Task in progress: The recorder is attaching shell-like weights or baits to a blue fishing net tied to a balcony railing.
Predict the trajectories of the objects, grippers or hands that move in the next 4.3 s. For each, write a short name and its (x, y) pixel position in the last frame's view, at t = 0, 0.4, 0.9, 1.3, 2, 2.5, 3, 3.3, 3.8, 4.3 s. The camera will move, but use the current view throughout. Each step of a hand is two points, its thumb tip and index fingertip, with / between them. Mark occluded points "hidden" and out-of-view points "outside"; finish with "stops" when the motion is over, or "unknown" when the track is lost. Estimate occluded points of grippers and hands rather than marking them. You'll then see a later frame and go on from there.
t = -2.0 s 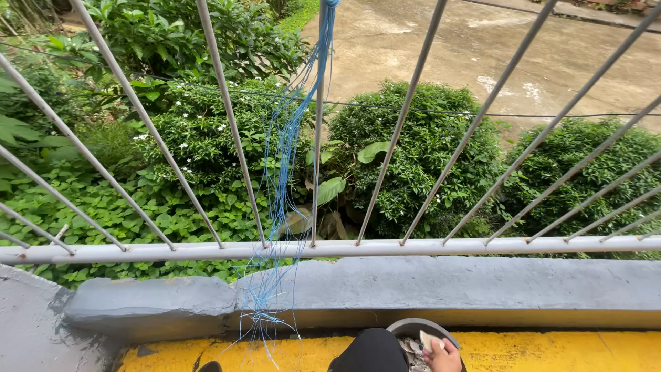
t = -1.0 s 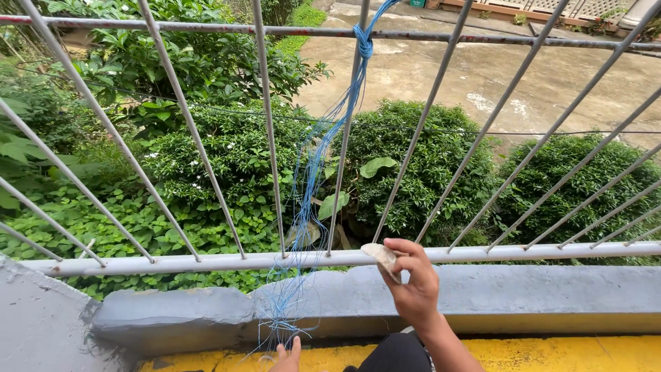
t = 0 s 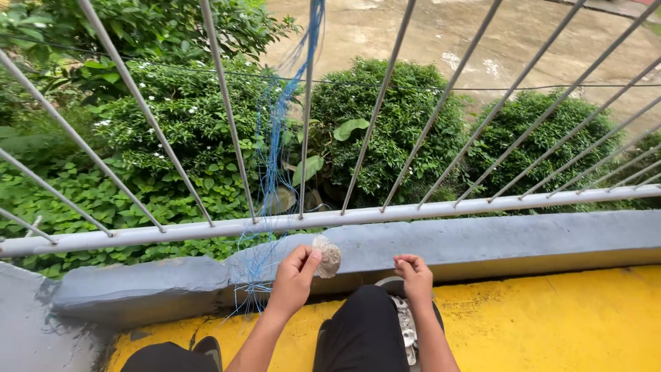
pale oval oyster shell: (326, 257) (347, 266) hidden hidden hidden (282, 193) (296, 185) (294, 197) hidden hidden
rough brown and white oyster shell: hidden hidden hidden hidden hidden (410, 270) (419, 255) (414, 259) (344, 252) (296, 275)
blue nylon line strand: hidden hidden hidden hidden hidden hidden hidden hidden (316, 279) (274, 234)
left hand: (318, 253)/(318, 264) (345, 249)/(350, 254) (334, 267)/(327, 272) (327, 285)/(315, 284) (296, 296)/(297, 299) (294, 183)/(288, 188) (307, 173)/(304, 177) (304, 183)/(306, 192) (308, 233)/(319, 227) (297, 266)/(299, 263)
right hand: (401, 261)/(399, 257) (388, 346)/(397, 325) (409, 336)/(423, 334) (405, 313)/(414, 310) unknown

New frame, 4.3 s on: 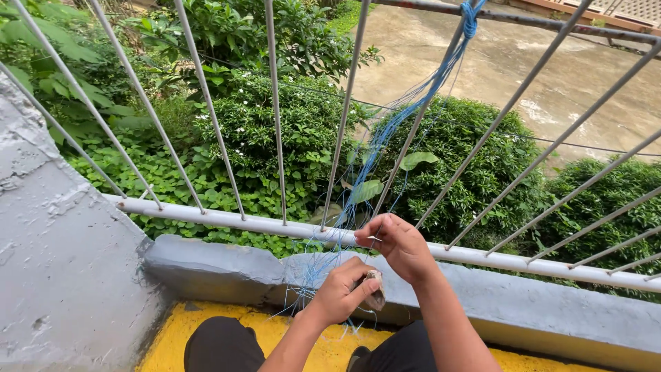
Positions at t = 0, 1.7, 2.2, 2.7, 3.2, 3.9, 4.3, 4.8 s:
rough brown and white oyster shell: (373, 290) (368, 247) (355, 223) (324, 314) (321, 317) (348, 315) (359, 311) (360, 311)
blue nylon line strand: (359, 248) (413, 323) (413, 333) (362, 341) (392, 279) (405, 279) (410, 284) (392, 288)
left hand: (376, 282)/(376, 280) (364, 232)/(376, 238) (350, 210)/(359, 218) (322, 296)/(336, 297) (311, 295)/(325, 298) (342, 300)/(345, 308) (358, 310)/(351, 293) (362, 308)/(359, 296)

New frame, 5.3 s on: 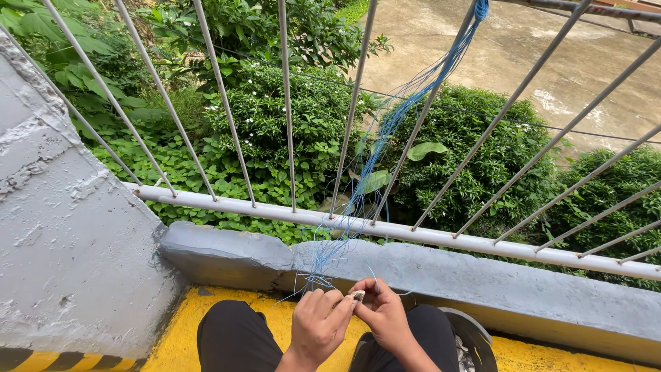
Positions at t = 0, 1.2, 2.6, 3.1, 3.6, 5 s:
rough brown and white oyster shell: (356, 297) (360, 325) (373, 233) hidden hidden hidden
blue nylon line strand: (372, 280) (362, 300) (393, 303) (448, 258) (503, 230) (529, 64)
left hand: (352, 308)/(351, 299) (400, 370)/(387, 362) (390, 246)/(388, 235) (453, 124)/(447, 106) (474, 91)/(463, 84) (480, 64)/(464, 56)
right hand: (353, 305)/(356, 291) (384, 328)/(384, 349) unknown

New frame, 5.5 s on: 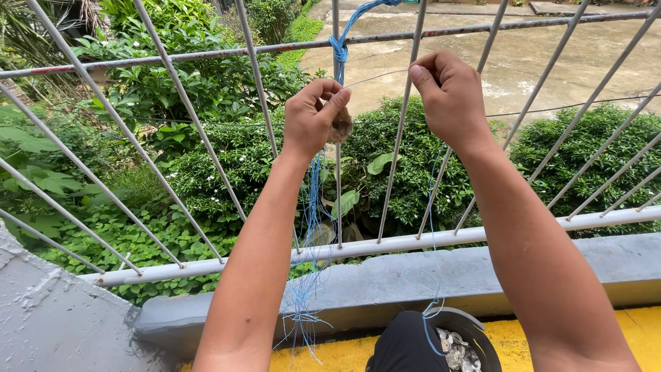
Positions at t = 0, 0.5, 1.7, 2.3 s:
blue nylon line strand: (398, 71) (358, 116) (332, 90) (385, 124)
right hand: (411, 69)/(411, 78) (361, 117)/(361, 120) (345, 82)/(338, 89) (436, 79)/(431, 85)

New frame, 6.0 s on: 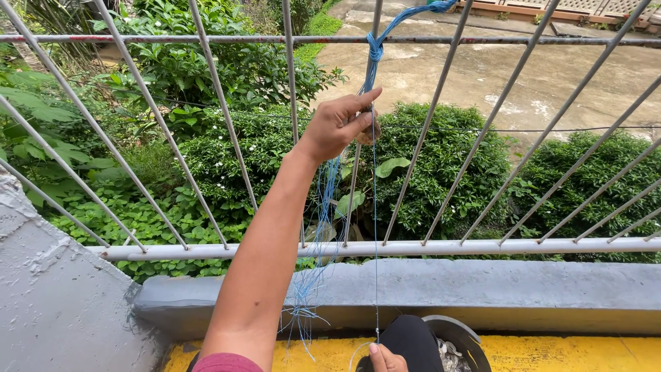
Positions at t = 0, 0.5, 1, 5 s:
rough brown and white oyster shell: (370, 127) (368, 122) (372, 126) (369, 113)
blue nylon line strand: (376, 238) (414, 231) (364, 242) (430, 274)
left hand: (373, 118)/(381, 90) (372, 114)/(373, 102) (371, 108)/(371, 99) (325, 260)/(335, 232)

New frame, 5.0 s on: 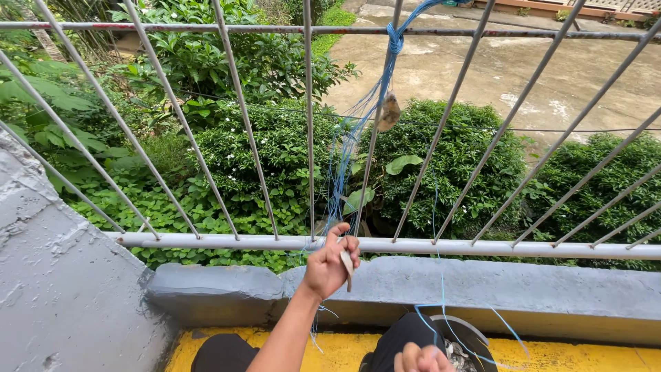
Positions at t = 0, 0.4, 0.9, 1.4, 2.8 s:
pale oval oyster shell: (347, 267) (360, 335) (362, 324) (366, 312) (375, 307)
blue nylon line strand: (441, 274) (440, 267) (438, 265) (446, 259) (455, 257)
left hand: (335, 256)/(345, 228) (359, 327)/(359, 295) (365, 309)/(365, 293) (371, 315)/(369, 299) (360, 312)/(369, 304)
right hand: (430, 361)/(422, 365) (396, 290)/(389, 292) (403, 293)/(397, 296) (410, 285)/(406, 292) (395, 292)/(401, 301)

